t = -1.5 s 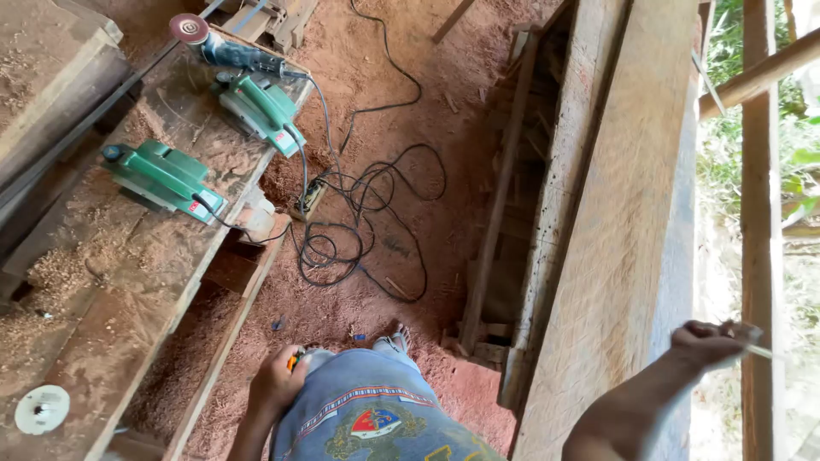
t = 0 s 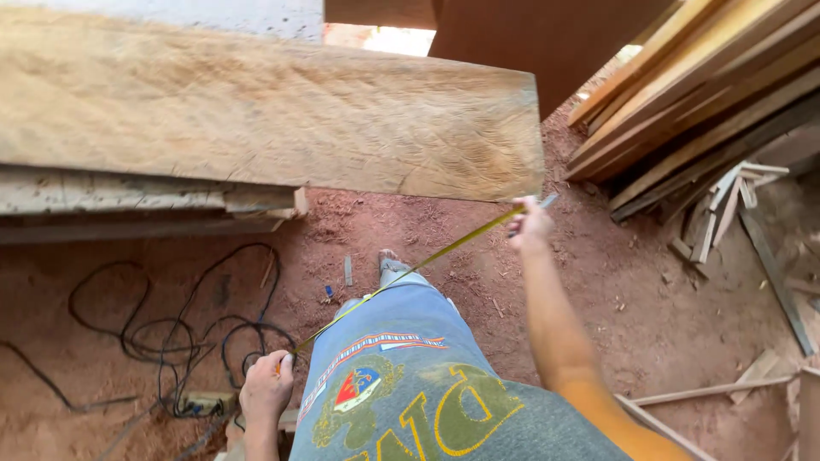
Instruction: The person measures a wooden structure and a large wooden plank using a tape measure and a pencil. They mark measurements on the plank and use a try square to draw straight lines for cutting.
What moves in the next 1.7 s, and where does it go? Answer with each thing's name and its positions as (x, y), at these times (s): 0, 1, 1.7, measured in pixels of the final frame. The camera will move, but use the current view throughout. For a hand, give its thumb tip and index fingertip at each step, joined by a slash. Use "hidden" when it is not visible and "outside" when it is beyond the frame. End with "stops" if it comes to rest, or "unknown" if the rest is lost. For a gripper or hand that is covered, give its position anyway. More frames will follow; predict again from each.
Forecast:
green and orange tape measure with yellow blade: (282, 366) (385, 278) (548, 369)
silver pen with black end: (546, 202) hidden (561, 408)
left hand: (288, 357)/(286, 354) (382, 280)/(380, 278) (572, 367)/(563, 371)
right hand: (520, 201)/(517, 202) (499, 302)/(490, 312) (562, 400)/(563, 389)

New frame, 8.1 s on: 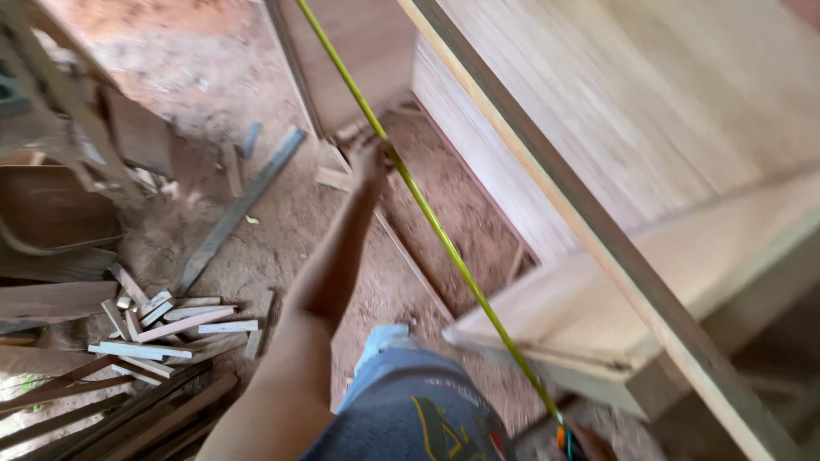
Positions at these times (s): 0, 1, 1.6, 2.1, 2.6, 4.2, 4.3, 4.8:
green and orange tape measure with yellow blade: (569, 442) (566, 440) (569, 442) (569, 443) (568, 445) outside outside outside
left hand: (384, 138)/(383, 131) (376, 137)/(375, 128) (371, 139)/(368, 129) (371, 138)/(367, 134) (375, 137)/(371, 130) (508, 459)/outside outside outside
right hand: (554, 451)/(568, 427) (550, 441)/(561, 417) (550, 440)/(561, 417) (550, 443)/(561, 416) (550, 446)/(562, 422) outside outside outside

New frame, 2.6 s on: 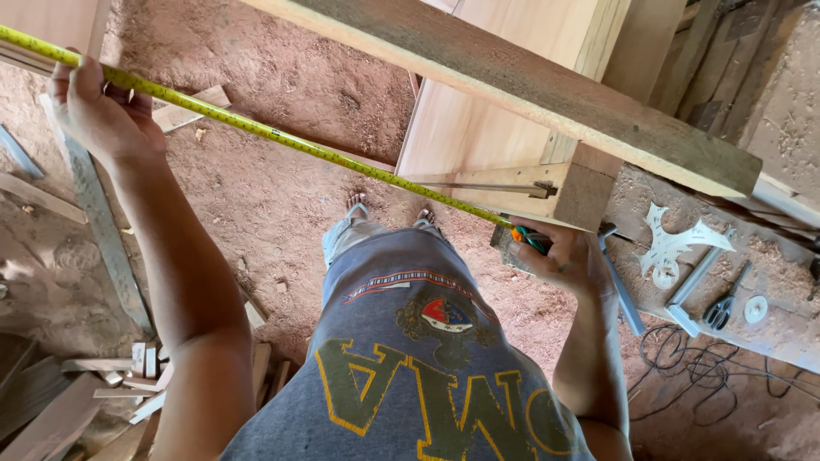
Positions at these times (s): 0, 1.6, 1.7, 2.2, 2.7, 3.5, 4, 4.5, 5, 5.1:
green and orange tape measure with yellow blade: (532, 239) outside outside outside outside outside outside outside outside outside
silver pen with black end: (620, 237) outside outside outside outside outside outside outside outside outside
left hand: (89, 58)/(75, 51) (484, 320)/(508, 297) (506, 348)/(526, 347) (655, 431)/(645, 429) outside outside outside outside outside outside
right hand: (518, 249)/(518, 220) outside outside outside outside outside outside outside outside outside

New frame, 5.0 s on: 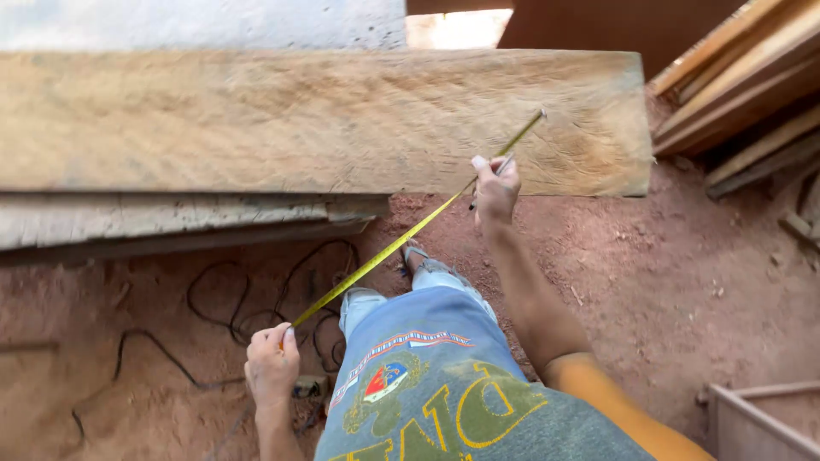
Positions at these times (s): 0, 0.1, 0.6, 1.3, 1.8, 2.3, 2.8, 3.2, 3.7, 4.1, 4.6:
green and orange tape measure with yellow blade: (282, 337) (274, 315) (260, 226) (187, 189) (196, 188) (202, 188) (199, 183) (200, 185) (207, 183) (208, 184) (124, 187)
silver pen with black end: (493, 177) (514, 186) (450, 214) (463, 193) (457, 203) (457, 203) (451, 198) (452, 198) (462, 197) (444, 215) (457, 212)
left hand: (290, 330)/(288, 324) (283, 309)/(281, 302) (275, 221)/(275, 216) (212, 186)/(207, 184) (219, 184)/(212, 182) (219, 181)/(213, 181) (218, 171)/(211, 172) (219, 171)/(212, 173) (220, 179)/(208, 185) (214, 179)/(210, 176) (124, 183)/(123, 181)
right hand: (476, 158)/(489, 163) (496, 169)/(510, 174) (447, 192)/(443, 198) (454, 180)/(452, 188) (449, 186)/(448, 202) (451, 188)/(445, 203) (448, 181)/(442, 198) (448, 182)/(452, 201) (453, 186)/(455, 196) (454, 179)/(451, 194) (465, 178)/(462, 192)

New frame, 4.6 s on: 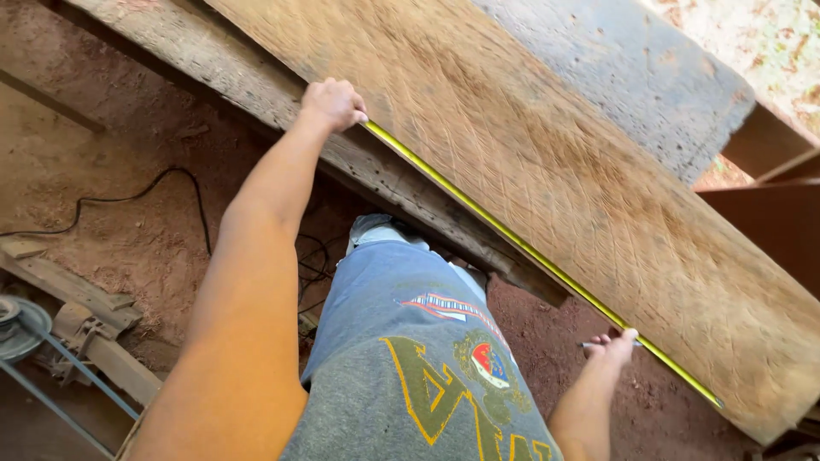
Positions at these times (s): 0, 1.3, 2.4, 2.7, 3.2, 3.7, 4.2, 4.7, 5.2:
green and orange tape measure with yellow blade: (351, 114) (318, 92) (323, 91) (306, 82) outside outside outside stops
silver pen with black end: (605, 343) (600, 351) (397, 185) (395, 190) (398, 192) (396, 191) (389, 183) (388, 183) (383, 171)
left hand: (366, 121)/(363, 115) (331, 100)/(323, 88) (332, 95)/(323, 80) (320, 91)/(306, 81) outside outside outside stops
right hand: (639, 327)/(620, 330) (639, 333)/(617, 333) (398, 190)/(415, 155) (394, 200)/(415, 157) (394, 204)/(414, 159) (395, 203)/(415, 157) (385, 195)/(414, 155) (380, 195)/(412, 155) (374, 177)/(408, 149)

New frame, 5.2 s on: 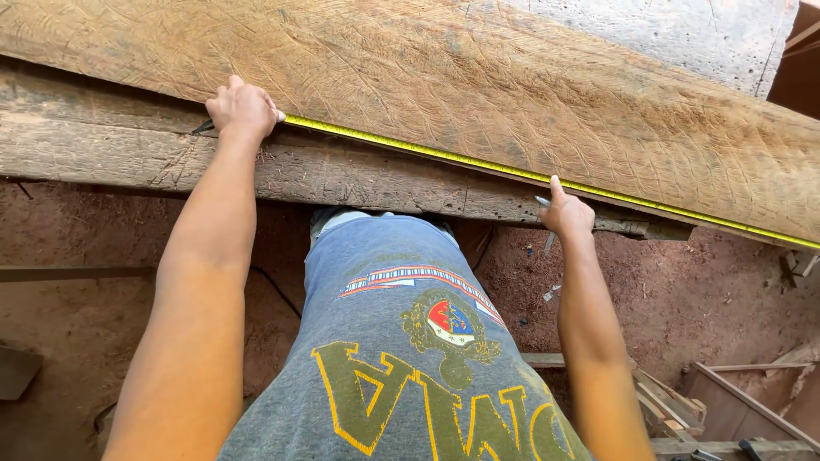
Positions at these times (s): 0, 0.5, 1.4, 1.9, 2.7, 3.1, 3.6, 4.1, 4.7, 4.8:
green and orange tape measure with yellow blade: (264, 115) (263, 111) (264, 107) (262, 106) (263, 107) (263, 107) (263, 107) (265, 108) (273, 212) (250, 208)
silver pen with black end: (543, 202) (454, 154) (488, 176) (467, 173) (455, 169) (455, 171) (456, 169) (449, 176) (487, 224) (514, 242)
left hand: (282, 117)/(273, 112) (282, 115)/(272, 111) (284, 116)/(273, 109) (282, 113)/(273, 109) (282, 114)/(272, 109) (283, 115)/(273, 110) (284, 115)/(273, 110) (286, 114)/(275, 108) (292, 213)/(288, 210) (270, 208)/(265, 204)
right hand: (541, 211)/(557, 175) (466, 149)/(451, 147) (493, 166)/(490, 155) (463, 158)/(455, 159) (444, 161)/(445, 157) (443, 163)/(443, 159) (445, 160)/(444, 157) (444, 174)/(448, 172) (496, 202)/(488, 206) (529, 221)/(517, 223)

